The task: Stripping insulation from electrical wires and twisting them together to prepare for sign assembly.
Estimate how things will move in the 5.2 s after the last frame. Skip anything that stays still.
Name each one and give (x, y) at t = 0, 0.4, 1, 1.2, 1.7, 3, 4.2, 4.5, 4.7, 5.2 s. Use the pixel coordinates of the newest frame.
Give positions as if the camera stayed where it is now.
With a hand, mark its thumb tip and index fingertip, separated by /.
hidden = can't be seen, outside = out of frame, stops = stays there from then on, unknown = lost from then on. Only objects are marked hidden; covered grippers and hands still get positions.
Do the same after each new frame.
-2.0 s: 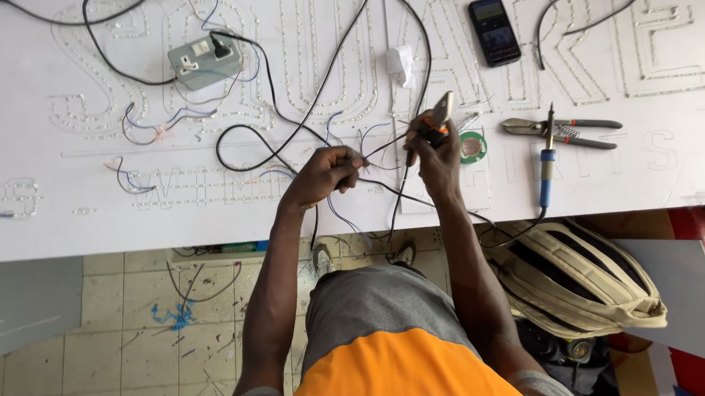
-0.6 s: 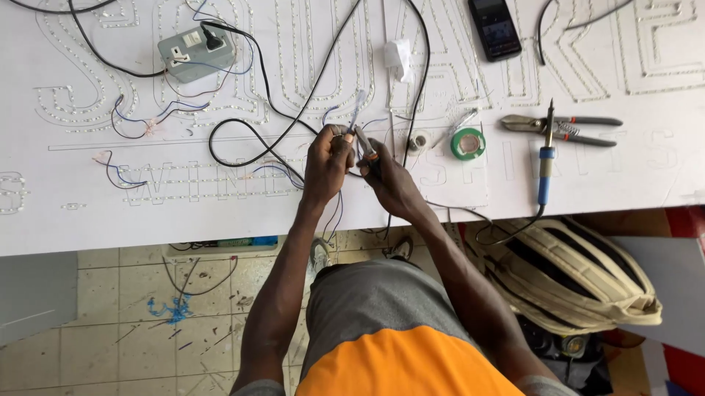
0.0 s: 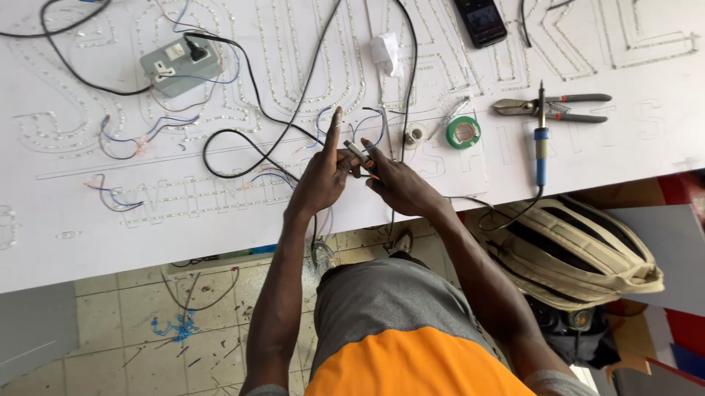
orange and black pliers: (362, 160) (373, 157) (368, 154) (362, 158) (380, 172) (425, 124) (368, 166) (369, 157) (372, 149) (380, 129)
thin blue and brown wire pair: (345, 161) (353, 159) (350, 150) (344, 152) (339, 164) (366, 169) (355, 169) (356, 160) (358, 150) (330, 173)
left hand: (355, 158)/(340, 109) (368, 153)/(361, 146) (353, 143)/(354, 153) (352, 141)/(352, 145) (342, 139)/(350, 143) (341, 189)/(354, 190) (364, 165)/(352, 120) (365, 154)/(354, 122) (364, 145)/(367, 151) (332, 151)/(335, 158)
right hand: (369, 183)/(362, 146) (367, 183)/(369, 160) (371, 163)/(365, 140) (376, 167)/(366, 148) (389, 185)/(379, 167) (405, 134)/(412, 117) (373, 185)/(365, 158) (368, 178)/(367, 158) (367, 161)/(370, 147) (386, 138)/(385, 127)

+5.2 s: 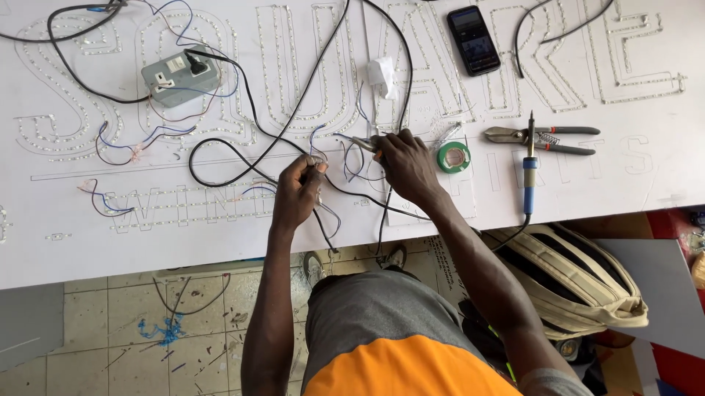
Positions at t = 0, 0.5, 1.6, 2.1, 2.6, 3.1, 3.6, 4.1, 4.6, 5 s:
orange and black pliers: (372, 148) (382, 180) (388, 204) (396, 193) (382, 170) (433, 129) (424, 143) (358, 175) stops
thin blue and brown wire pair: (319, 189) (317, 207) (377, 194) (364, 186) (357, 189) (358, 172) (344, 171) (336, 159) (338, 170) (338, 169)
left hand: (322, 169)/(325, 175) (320, 186)/(324, 192) (386, 183)/(382, 194) (372, 179)/(367, 184) (358, 187)/(362, 193) (340, 185)/(346, 193) (336, 172)/(344, 172) (329, 168)/(336, 147) (339, 179)/(334, 142) (341, 180)/(338, 146)
right hand: (377, 158)/(377, 147) (395, 192)/(395, 184) (399, 213)/(402, 211) (403, 208)/(399, 199) (358, 189)/(362, 168) (404, 137)/(415, 123) (417, 131)/(425, 118) (354, 198)/(355, 172) (348, 202)/(348, 172) (352, 195)/(353, 168)

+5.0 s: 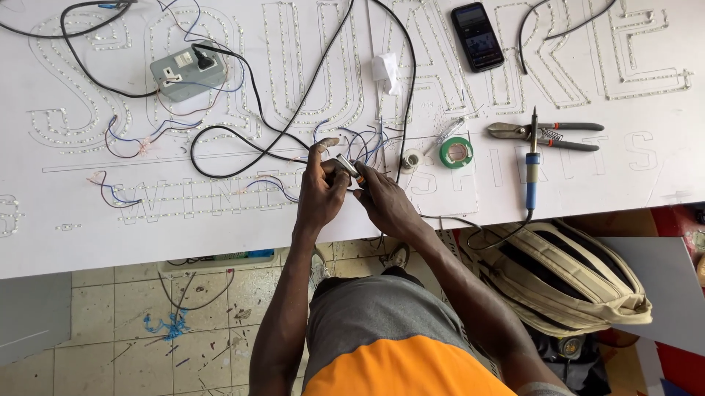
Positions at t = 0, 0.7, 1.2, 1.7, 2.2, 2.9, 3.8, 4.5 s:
orange and black pliers: (355, 174) (354, 171) (365, 172) (378, 186) (373, 161) (352, 148) (301, 206) (328, 272)
thin blue and brown wire pair: (339, 166) (326, 163) (344, 160) (349, 156) (354, 180) (318, 181) (293, 198) (274, 207)
left hand: (343, 177)/(340, 143) (331, 173)/(327, 148) (343, 159)/(344, 144) (348, 158)/(353, 144) (350, 184)/(338, 143) (298, 190)/(306, 185) (286, 204)/(289, 207) (271, 201)/(273, 209)
right hand: (354, 192)/(354, 165) (360, 182)/(353, 165) (390, 182)/(364, 154) (394, 192)/(379, 176) (354, 184)/(362, 155) (340, 158)/(346, 140) (297, 220)/(300, 206) (343, 278)/(333, 261)

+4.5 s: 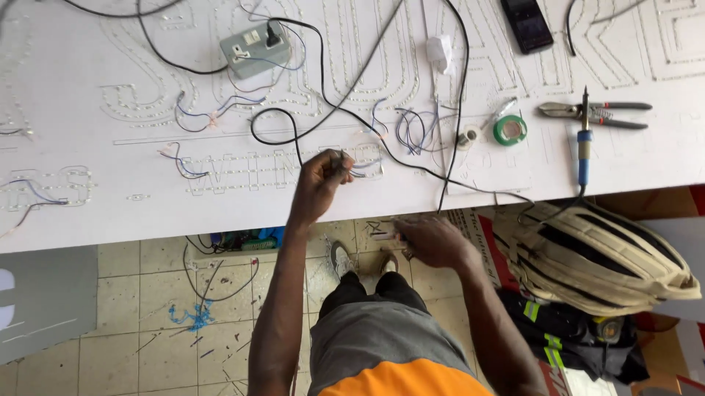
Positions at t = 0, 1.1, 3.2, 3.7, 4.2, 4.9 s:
orange and black pliers: (397, 236) (458, 159) stops
long black cable: (297, 137) (347, 137) (301, 78) (355, 90) (363, 94) outside
left hand: (352, 161)/(351, 171) (355, 143)/(363, 148) outside outside (378, 75)/(390, 70) (390, 8)/outside
right hand: (406, 245)/(394, 230) (375, 143)/(369, 139) (488, 138)/(482, 161) (360, 106)/(354, 73) (418, 42)/(399, 54) (518, 36)/(484, 12)

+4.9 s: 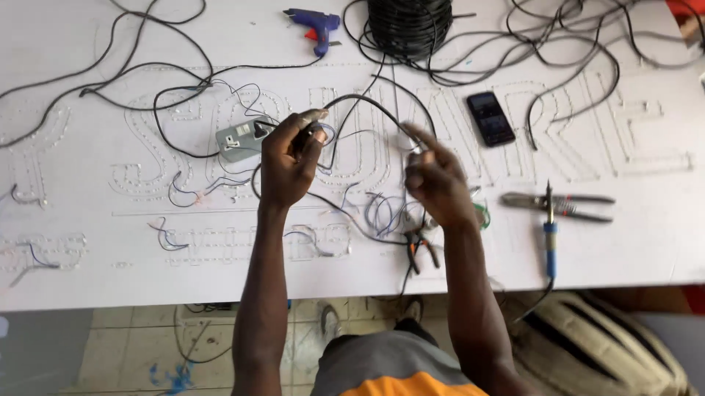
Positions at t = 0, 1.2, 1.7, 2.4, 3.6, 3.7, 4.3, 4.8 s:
long black cable: (347, 98) (327, 130) (310, 139) (308, 89) (401, 139) (408, 142) (406, 135) (375, 120)
left hand: (320, 130)/(322, 114) (317, 129)/(321, 144) (301, 130)/(319, 137) (283, 34)/(292, 36) (385, 114)/(393, 139) (379, 128)/(400, 131) (397, 119)/(400, 116) (364, 101)/(373, 108)
right hand: (435, 152)/(413, 128) (354, 130)/(353, 110) (328, 146)/(323, 132) (323, 52)/(325, 103) (439, 22)/(416, 63) outside/(416, 15) (430, 39)/(407, 67) (372, 87)/(362, 97)

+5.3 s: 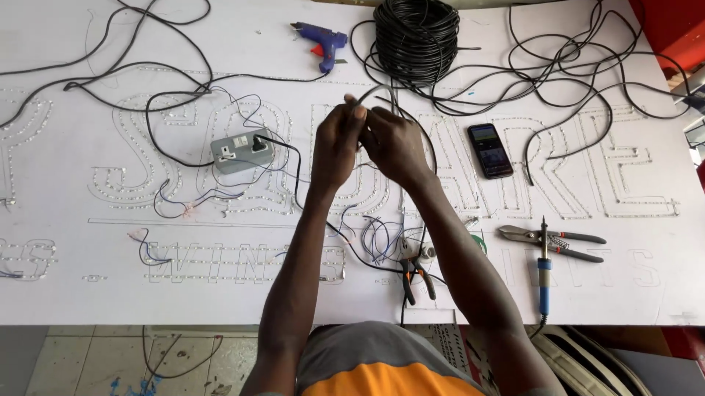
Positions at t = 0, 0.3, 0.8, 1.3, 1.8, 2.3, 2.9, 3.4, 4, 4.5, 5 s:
long black cable: (361, 108) (352, 110) (363, 84) (346, 144) (430, 117) (460, 166) (358, 165) (374, 138) (379, 167) (356, 62) (351, 113)
left hand: (360, 106)/(366, 125) (322, 78)/(335, 91) (349, 54)/(355, 67) (200, 23)/(203, 14) (392, 134)/(398, 130) (451, 182)/(462, 178) (348, 148)/(360, 132) (374, 149)/(377, 144) (372, 133)/(380, 137) (328, 34)/(325, 43) (235, 29)/(232, 25)
right hand: (358, 129)/(356, 117) (389, 136)/(373, 141) (388, 63)/(375, 98) (509, 211)/(497, 239) (486, 116)/(470, 142) (516, 55)/(484, 64) (451, 66)/(473, 27) (367, 142)/(368, 134) (377, 173)/(375, 175) (382, 53)/(374, 76) (505, 168)/(478, 187)

